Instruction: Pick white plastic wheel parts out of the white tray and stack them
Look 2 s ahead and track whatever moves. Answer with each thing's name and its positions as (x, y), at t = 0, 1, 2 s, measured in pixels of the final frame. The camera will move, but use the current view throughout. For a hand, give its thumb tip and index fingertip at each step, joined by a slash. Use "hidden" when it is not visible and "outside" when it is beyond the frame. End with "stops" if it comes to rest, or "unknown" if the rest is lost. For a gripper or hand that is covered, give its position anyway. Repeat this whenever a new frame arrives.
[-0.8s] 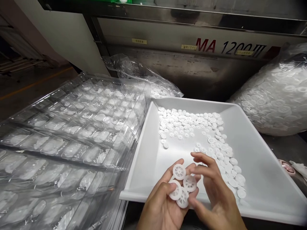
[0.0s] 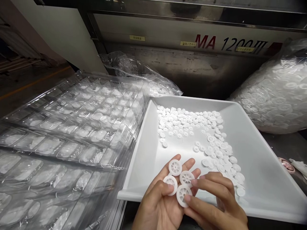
four white plastic wheels: (179, 183) (193, 176) (187, 177)
left hand: (174, 181)/(177, 159) (196, 189)/(192, 162) (193, 181)/(180, 156)
right hand: (191, 197)/(187, 200) (205, 155)/(189, 142) (201, 155)/(178, 143)

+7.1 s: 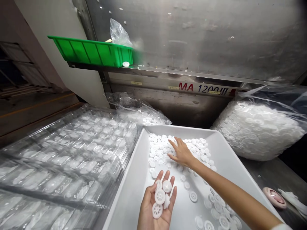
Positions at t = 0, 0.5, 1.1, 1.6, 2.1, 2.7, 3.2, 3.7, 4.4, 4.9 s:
handful of white plastic wheels: (162, 198) (159, 197) (154, 205) (159, 205) (165, 203) (164, 202) (163, 200) (164, 200) (165, 202) (165, 203)
left hand: (159, 184)/(161, 173) (157, 182)/(158, 172) (155, 184)/(158, 174) (158, 184)/(161, 178) (165, 185)/(166, 175) (162, 184)/(162, 176) (160, 183)/(162, 176) (161, 182)/(166, 175) (163, 183)/(167, 176) (162, 185)/(169, 178)
right hand: (171, 151)/(171, 142) (177, 152)/(178, 149) (147, 220)/(146, 197) (162, 203)/(153, 194) (175, 185)/(166, 176) (177, 184)/(173, 169) (181, 212)/(174, 201) (182, 190)/(180, 182) (181, 189)/(178, 178) (192, 171)/(192, 173)

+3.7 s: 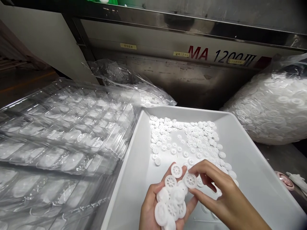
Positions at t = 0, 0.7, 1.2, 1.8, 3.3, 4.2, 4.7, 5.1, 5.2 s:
handful of white plastic wheels: (171, 199) (172, 201) (173, 201) (175, 204) (171, 202) stops
small stack of white plastic wheels: (190, 180) (192, 179) hidden hidden (202, 169) (205, 185) (208, 173) (216, 180) (217, 181)
right hand: (194, 189)/(192, 180) (193, 188)/(188, 174) (209, 168)/(208, 169) (185, 179)/(179, 172) (208, 173)/(200, 166) (188, 188)/(187, 190) (189, 170)/(189, 175) (199, 183)/(194, 178) (199, 186)/(193, 180)

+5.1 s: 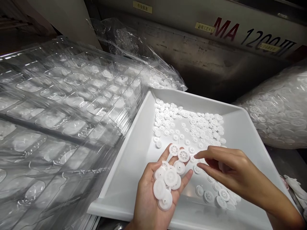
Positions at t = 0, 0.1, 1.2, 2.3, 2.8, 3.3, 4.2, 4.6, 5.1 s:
small stack of white plastic wheels: (221, 167) (222, 168) (206, 161) (214, 165) (212, 165) (211, 162) (207, 155) (212, 168) (213, 168)
right hand: (202, 168)/(197, 162) (201, 170)/(196, 164) (187, 163)/(187, 160) (191, 164)/(188, 161) (202, 167)/(188, 163) (202, 148)/(194, 146) (205, 147)/(200, 146) (201, 152)/(196, 153) (206, 147)/(208, 164)

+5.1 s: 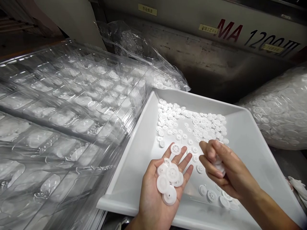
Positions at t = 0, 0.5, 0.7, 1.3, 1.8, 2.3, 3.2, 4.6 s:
handful of white plastic wheels: (169, 178) (172, 179) (173, 180) (172, 178) (171, 178) (173, 170) (170, 173) (170, 171)
small stack of white plastic wheels: (219, 165) (205, 173) (212, 168) hidden hidden hidden hidden hidden
left hand: (167, 156)/(172, 146) (170, 157)/(174, 146) (171, 156)/(176, 145) (169, 154)/(174, 142) (166, 158)/(172, 146) (169, 157)/(176, 147) (160, 157)/(168, 145) (161, 157)/(167, 145)
right hand: (211, 146)/(213, 162) (186, 178)/(181, 165) (192, 171)/(187, 156) (198, 190)/(193, 190) (199, 191)/(192, 196) (182, 188)/(173, 183) (201, 211)/(183, 180) (204, 187)/(186, 177)

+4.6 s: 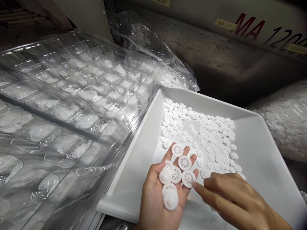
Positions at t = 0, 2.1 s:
right hand: (215, 200)/(194, 186) outside

